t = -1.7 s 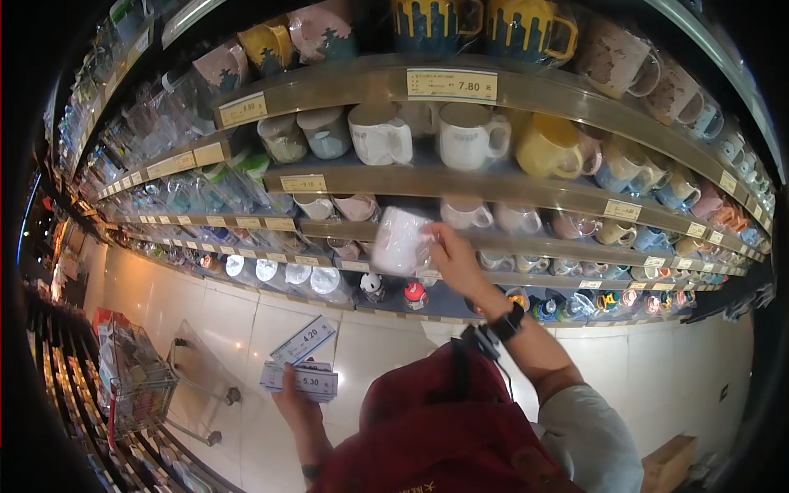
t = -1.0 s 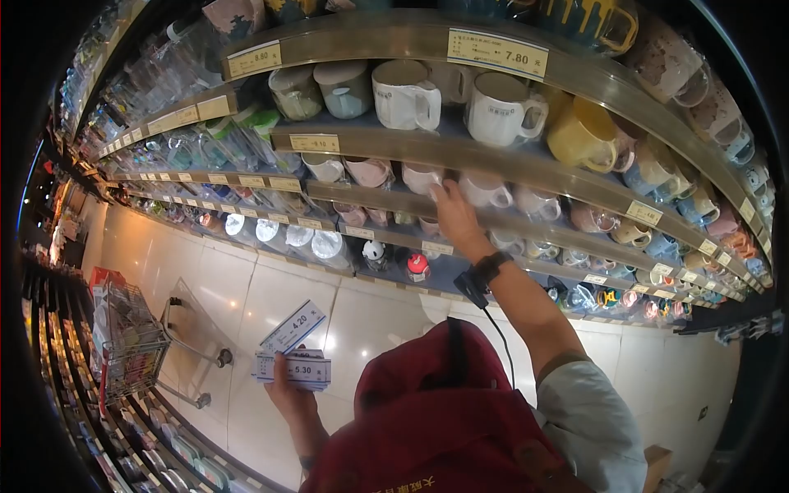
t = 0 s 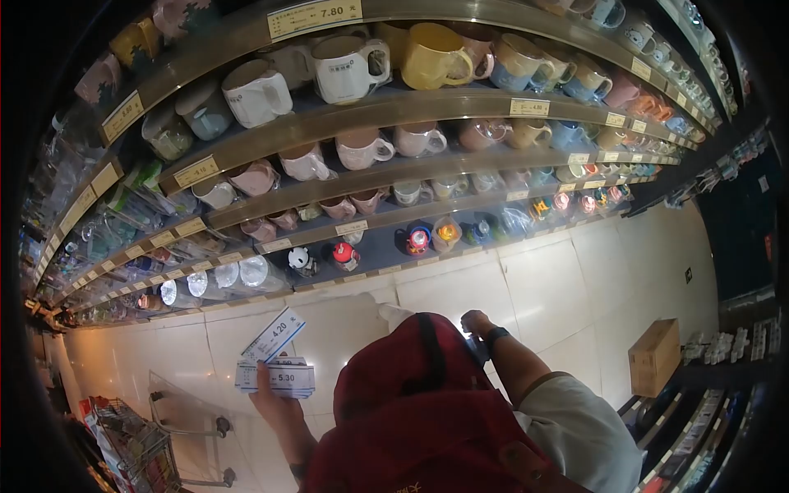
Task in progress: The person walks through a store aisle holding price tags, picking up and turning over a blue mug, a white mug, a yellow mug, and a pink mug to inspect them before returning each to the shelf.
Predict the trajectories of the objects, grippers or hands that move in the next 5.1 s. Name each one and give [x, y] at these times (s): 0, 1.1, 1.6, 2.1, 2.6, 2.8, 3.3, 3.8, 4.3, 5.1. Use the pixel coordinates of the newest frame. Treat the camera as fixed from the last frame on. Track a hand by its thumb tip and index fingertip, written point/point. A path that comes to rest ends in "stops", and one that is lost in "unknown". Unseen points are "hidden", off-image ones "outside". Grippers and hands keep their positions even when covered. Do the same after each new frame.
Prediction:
bunch of price tags: [275, 361] [296, 326] [308, 326] [304, 366] [296, 399] [294, 404] [294, 405] [297, 408] [303, 409] [304, 414]
plastic-wrapped white and mauve mug: [411, 192] hidden [421, 188] [411, 266] [422, 290] [432, 314] [436, 328] [458, 346] [475, 346] [469, 406]
left hand: [259, 364]/[258, 353] [280, 328]/[282, 325] [292, 330]/[293, 326] [288, 372]/[286, 362] [283, 406]/[276, 393] [281, 415]/[276, 401] [281, 416]/[276, 401] [287, 419]/[280, 405] [290, 420]/[285, 406] [291, 425]/[285, 411]
right hand: [465, 331]/[465, 329] [432, 203]/[430, 199] [422, 200]/[422, 197] [436, 256]/[433, 249] [458, 257]/[436, 249] [462, 265]/[440, 253] [471, 268]/[446, 258] [482, 271]/[457, 262] [494, 270]/[468, 259] [452, 363]/[419, 356]

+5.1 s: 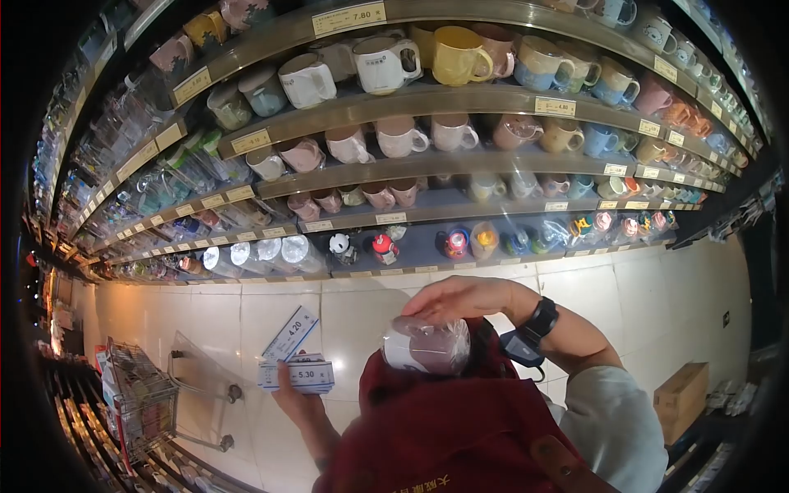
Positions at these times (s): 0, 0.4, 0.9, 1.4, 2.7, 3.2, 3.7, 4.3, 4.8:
bunch of price tags: [295, 357] [300, 346] [295, 355] [299, 351] [300, 353] [298, 353] [300, 353] [302, 354] [367, 336]
plastic-wrapped white and mauve mug: [427, 345] [415, 340] [418, 310] [423, 255] [432, 267] [424, 270] [433, 276] [459, 267] [581, 246]
left hand: [279, 362]/[280, 352] [285, 351]/[285, 340] [281, 360]/[279, 348] [283, 356]/[284, 344] [284, 358]/[283, 346] [283, 359]/[284, 347] [285, 359]/[284, 346] [287, 360]/[288, 346] [350, 333]/[353, 323]
right hand: [437, 323]/[408, 313] [430, 339]/[398, 316] [421, 304]/[404, 276] [436, 241]/[411, 196] [437, 252]/[417, 199] [425, 255]/[411, 203] [434, 260]/[417, 209] [471, 237]/[451, 221] [617, 230]/[581, 224]

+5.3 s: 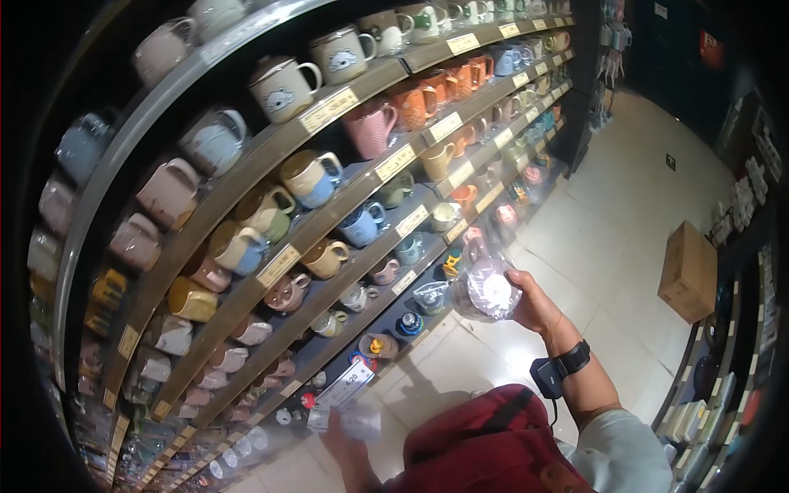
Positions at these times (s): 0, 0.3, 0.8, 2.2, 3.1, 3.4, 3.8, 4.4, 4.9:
bunch of price tags: [345, 404] [355, 355] [373, 271] [400, 260] [447, 175] [456, 160] [463, 156] [454, 152] [449, 157]
plastic-wrapped white and mauve mug: [486, 288] [485, 242] [488, 165] [505, 125] [498, 154] [487, 128] stops
left hand: [332, 411]/[326, 400] [343, 356]/[341, 346] [362, 268]/[365, 267] [387, 262]/[391, 260] [464, 179]/[465, 176] [471, 162]/[467, 158] [464, 148]/[457, 139] [461, 149]/[458, 149] [460, 152]/[458, 147]
right hand: [509, 271]/[483, 272] [502, 223]/[486, 218] [493, 138]/[479, 148] [504, 99]/[487, 110] [482, 127]/[469, 148] [501, 118]/[477, 113] [513, 131]/[492, 96] stops

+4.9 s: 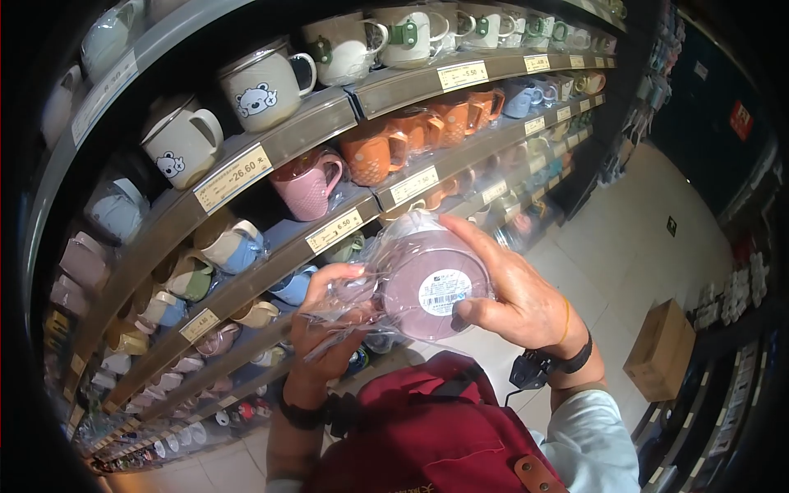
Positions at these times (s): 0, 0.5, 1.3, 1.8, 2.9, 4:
bunch of price tags: [351, 329] [350, 331] [341, 288] [358, 284] outside outside
plastic-wrapped white and mauve mug: [432, 280] [428, 282] [385, 252] [398, 275] [263, 406] hidden
left hand: [372, 320]/[372, 309] [368, 325]/[368, 316] [329, 284]/[326, 264] [341, 286]/[335, 274] outside outside
right hand: [467, 312]/[452, 224] [466, 314]/[451, 227] [431, 248]/[416, 235] [421, 285]/[401, 266] [276, 409]/[266, 377] [246, 386]/[243, 378]

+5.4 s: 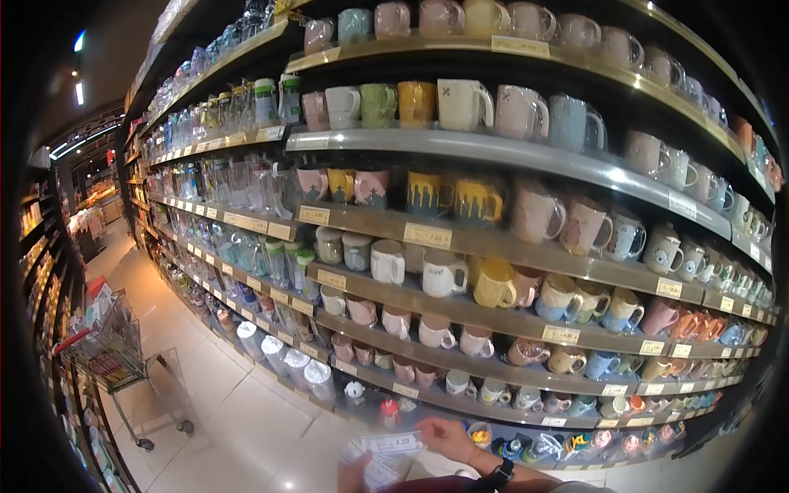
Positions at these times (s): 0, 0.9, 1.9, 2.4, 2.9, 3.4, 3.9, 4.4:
bunch of price tags: [382, 457] [386, 452] hidden hidden [512, 468] outside outside outside

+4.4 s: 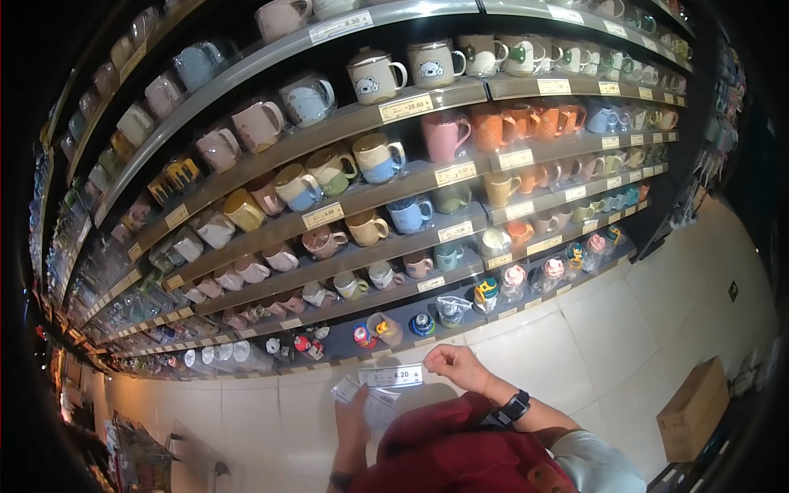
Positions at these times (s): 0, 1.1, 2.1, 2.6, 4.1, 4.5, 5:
bunch of price tags: [378, 391] [376, 391] [377, 398] [379, 405] [376, 399] [363, 409] [299, 407]
left hand: [363, 388]/[359, 380] [361, 387]/[358, 382] [365, 391]/[365, 386] [366, 399]/[366, 394] [363, 393]/[366, 389] [350, 405]/[354, 400] unknown
right hand: [428, 365]/[427, 363] [441, 385]/[441, 379] [444, 390]/[442, 384] [437, 408]/[434, 400] [423, 386]/[423, 384] [401, 389]/[407, 392] [329, 389]/[334, 391]

